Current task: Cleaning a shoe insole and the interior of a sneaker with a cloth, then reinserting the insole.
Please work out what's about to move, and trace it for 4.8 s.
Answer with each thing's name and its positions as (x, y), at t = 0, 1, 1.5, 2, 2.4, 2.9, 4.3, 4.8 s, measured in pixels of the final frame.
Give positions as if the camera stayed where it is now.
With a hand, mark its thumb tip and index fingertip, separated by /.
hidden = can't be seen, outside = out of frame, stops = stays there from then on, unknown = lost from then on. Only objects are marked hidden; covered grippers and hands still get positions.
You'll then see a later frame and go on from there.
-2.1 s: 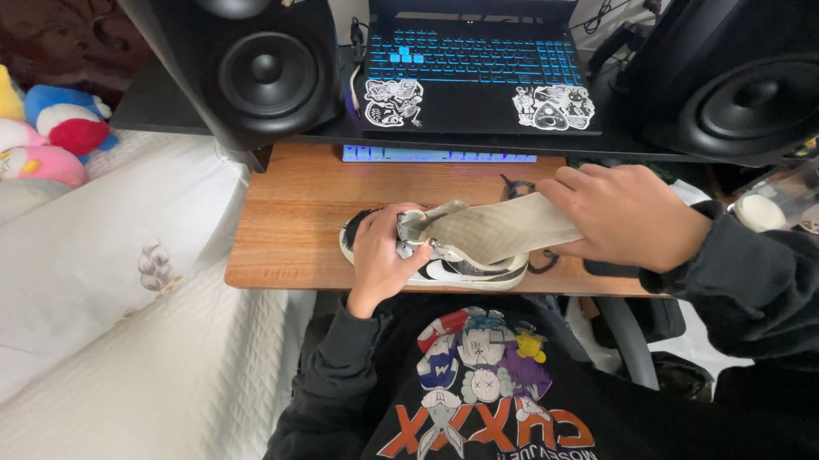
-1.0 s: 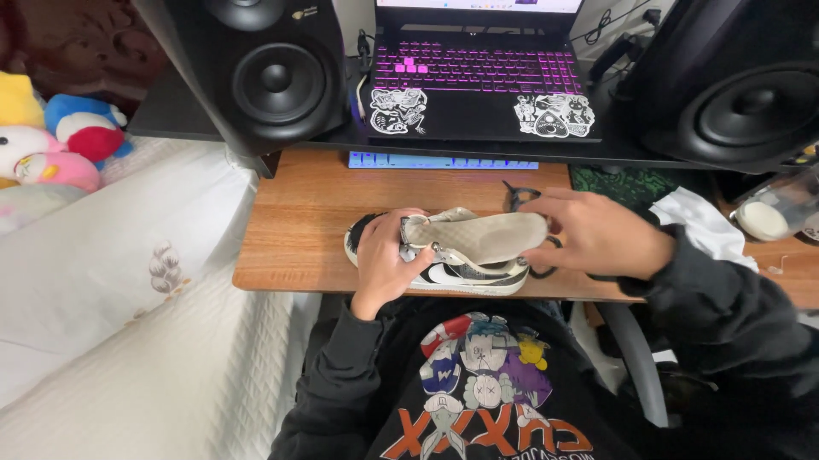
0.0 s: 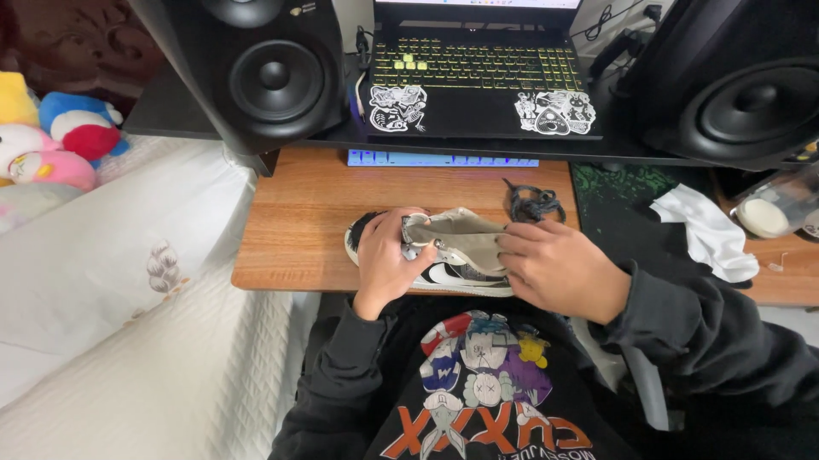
black and white sneaker: (439, 264) (430, 262) (398, 257) (364, 235) (360, 220) (362, 228) stops
beige insole: (458, 238) (450, 238) (399, 216) (347, 186) (334, 179) stops
dark shoelace: (532, 204) (532, 204) (532, 204) (532, 204) (532, 204) (526, 225) (515, 221) (518, 222)
white cloth: (706, 230) (706, 230) (706, 230) (706, 230) (706, 230) (706, 230) (686, 210) (649, 201)
left hand: (436, 245)/(424, 225) (432, 258)/(414, 223) (400, 270)/(378, 249) (373, 230)/(348, 232) (382, 229)/(334, 218) (499, 308)/(491, 301) (463, 261)/(476, 266) (476, 273)/(486, 275)
right hand: (507, 276)/(511, 264) (505, 268)/(501, 254) (415, 200)/(427, 191) (478, 167)/(475, 156) (575, 210)/(577, 207) (511, 189)/(520, 189) (652, 224)/(691, 189) (653, 209)/(655, 208)

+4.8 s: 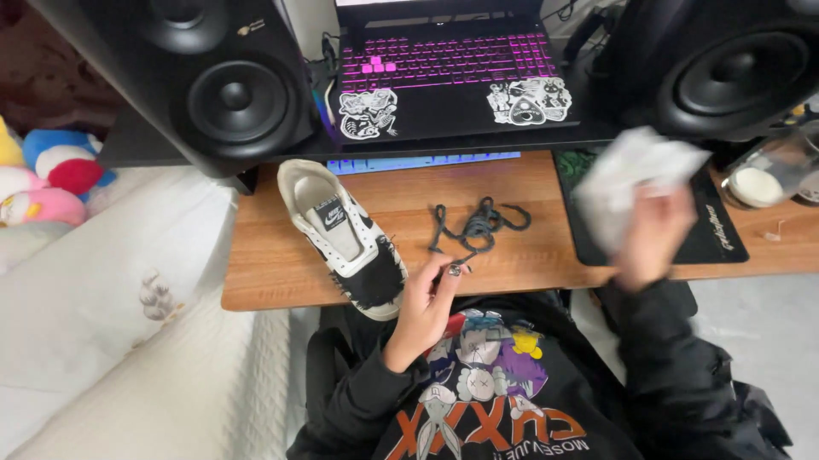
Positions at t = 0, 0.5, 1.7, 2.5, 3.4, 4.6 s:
white cloth: (630, 181) (485, 288) (512, 281) (504, 269) (492, 277) (468, 274)
left hand: (457, 274)/(470, 274) (474, 281)/(466, 295) (477, 282)/(484, 295) (466, 276)/(467, 272) (472, 286)/(455, 243) (453, 269)/(468, 258)
right hand: (638, 188)/(639, 187) (521, 285)/(479, 258) (504, 277)/(504, 273) (493, 268)/(502, 260) (492, 278)/(501, 272) (495, 268)/(479, 248)

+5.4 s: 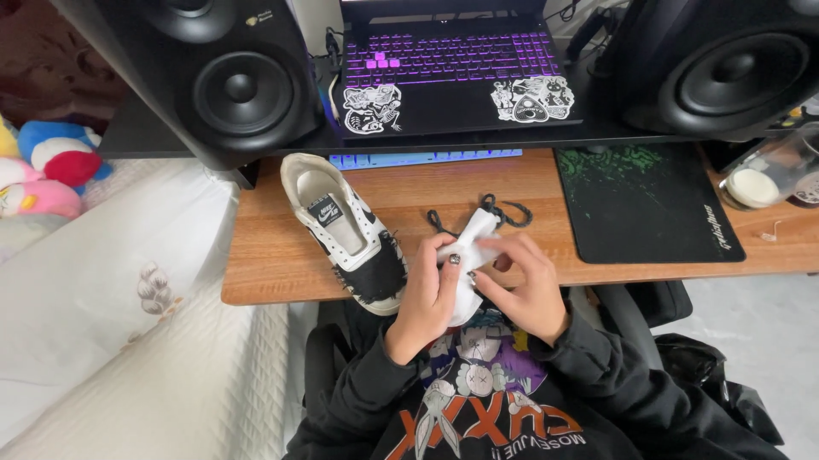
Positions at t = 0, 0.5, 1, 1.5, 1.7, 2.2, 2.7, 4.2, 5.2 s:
white cloth: (467, 262) (469, 257) (469, 259) (482, 259) (483, 259) (486, 263) (486, 267) (491, 262) (497, 270)
left hand: (452, 258)/(455, 242) (454, 257)/(454, 237) (450, 259)/(453, 237) (458, 262)/(460, 239) (457, 263)/(461, 239) (457, 267)/(464, 243) (456, 268)/(467, 246) (460, 268)/(469, 242) (468, 277)/(480, 246)
right hand: (477, 273)/(482, 245) (484, 264)/(486, 254) (486, 278)/(486, 255) (524, 271)/(503, 240) (524, 273)/(506, 248) (483, 270)/(500, 230) (476, 278)/(479, 268) (479, 271)/(488, 261) (489, 279)/(500, 262)

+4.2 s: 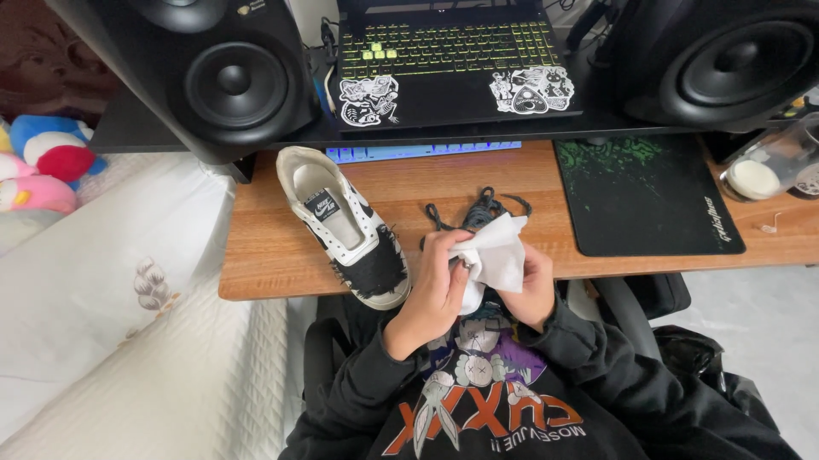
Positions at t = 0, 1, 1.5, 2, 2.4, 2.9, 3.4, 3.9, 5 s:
dark shoelace: (482, 211) (480, 213) (481, 213) (481, 215) (481, 213) (481, 212) (482, 208) (480, 213) (449, 225)
white cloth: (491, 257) (497, 265) (498, 269) (506, 271) (501, 268) (503, 263) (494, 258) (488, 260) (464, 263)
left hand: (460, 263)/(469, 237) (468, 272)/(480, 241) (470, 278)/(482, 246) (470, 294)/(489, 246) (462, 290)/(485, 238) (461, 288)/(482, 236) (456, 280)/(470, 231) (467, 266)/(473, 257) (453, 250)/(459, 258)
right hand: (479, 266)/(489, 256) (489, 274)/(500, 256) (487, 274)/(499, 257) (481, 275)/(493, 258) (483, 283)/(494, 269) (495, 277)/(493, 264) (485, 270)/(495, 261) (496, 257)/(498, 254) (498, 252)/(501, 234)

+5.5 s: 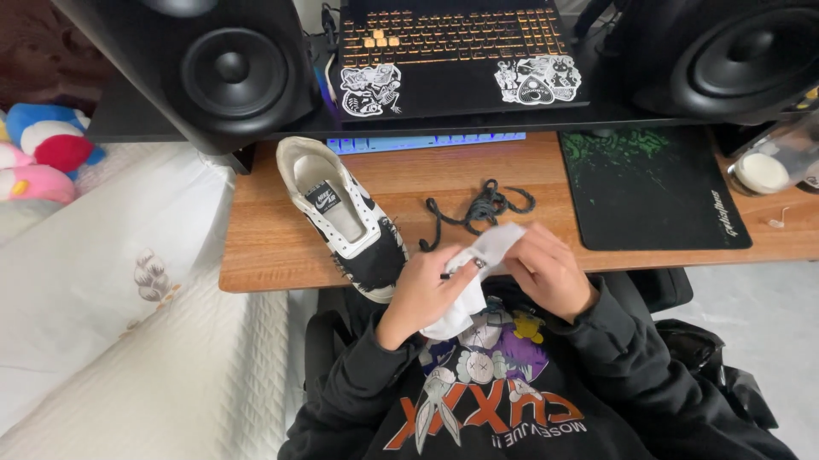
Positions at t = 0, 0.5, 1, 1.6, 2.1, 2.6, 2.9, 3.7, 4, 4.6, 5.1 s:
white cloth: (473, 271) (482, 267) (479, 273) (479, 267) (483, 267) (485, 268) (487, 266) (485, 265) (486, 260) (484, 259) (479, 255)
left hand: (482, 264)/(474, 263) (469, 269)/(479, 257) (471, 260)/(479, 261) (475, 261)/(475, 266) (476, 264)/(480, 266) (476, 266)/(481, 267) (474, 266)/(478, 269) (470, 266)/(475, 267) (470, 263)/(474, 267) (468, 263)/(470, 267) (465, 259)/(465, 263)
right hand: (499, 251)/(497, 257) (496, 256)/(507, 267) (499, 256)/(503, 265) (494, 255)/(502, 245) (500, 239)/(500, 265) (510, 256)/(509, 264) (518, 254)/(516, 254) (502, 261)/(506, 261) (514, 256)/(511, 255) (534, 243)/(538, 237) (555, 234)/(564, 230)

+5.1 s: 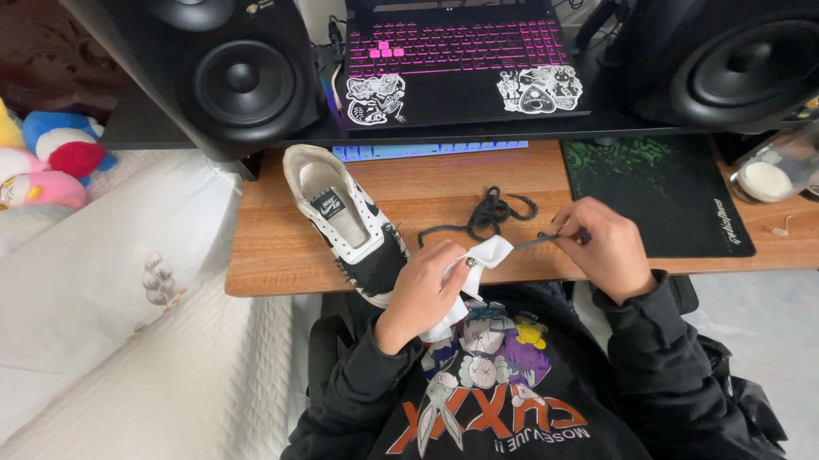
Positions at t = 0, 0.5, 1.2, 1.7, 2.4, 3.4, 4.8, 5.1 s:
right hand: (558, 240)/(567, 237) (547, 243)/(533, 225) (548, 247)/(540, 245) (567, 231)/(553, 220) (608, 192)/(626, 205) (494, 273)/(489, 261) (499, 267)/(488, 263) (517, 252)/(516, 246)

